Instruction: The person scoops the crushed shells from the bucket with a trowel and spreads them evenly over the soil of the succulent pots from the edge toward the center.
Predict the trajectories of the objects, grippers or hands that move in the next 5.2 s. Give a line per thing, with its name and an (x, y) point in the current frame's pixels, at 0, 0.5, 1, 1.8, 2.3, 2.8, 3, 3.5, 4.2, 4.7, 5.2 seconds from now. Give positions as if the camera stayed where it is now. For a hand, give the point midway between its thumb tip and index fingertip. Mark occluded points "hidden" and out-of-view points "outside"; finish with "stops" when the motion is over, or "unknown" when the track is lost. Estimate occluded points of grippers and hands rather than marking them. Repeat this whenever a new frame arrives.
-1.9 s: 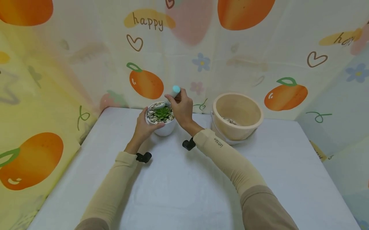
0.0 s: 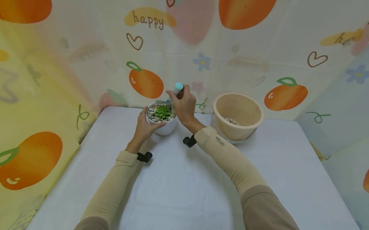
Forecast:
light blue trowel: (171, 97) (170, 96) (170, 98) (177, 99) (185, 97) (194, 97) (200, 96) (213, 95) (231, 93) (241, 93) (247, 95)
right hand: (169, 90) (168, 89) (166, 92) (182, 89) (188, 89) (197, 90) (203, 89) (218, 87) (236, 83) (248, 83) (252, 85)

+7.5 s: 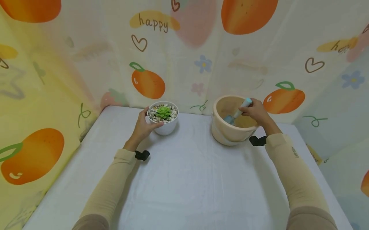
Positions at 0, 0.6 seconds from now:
right hand: (237, 106) (246, 108)

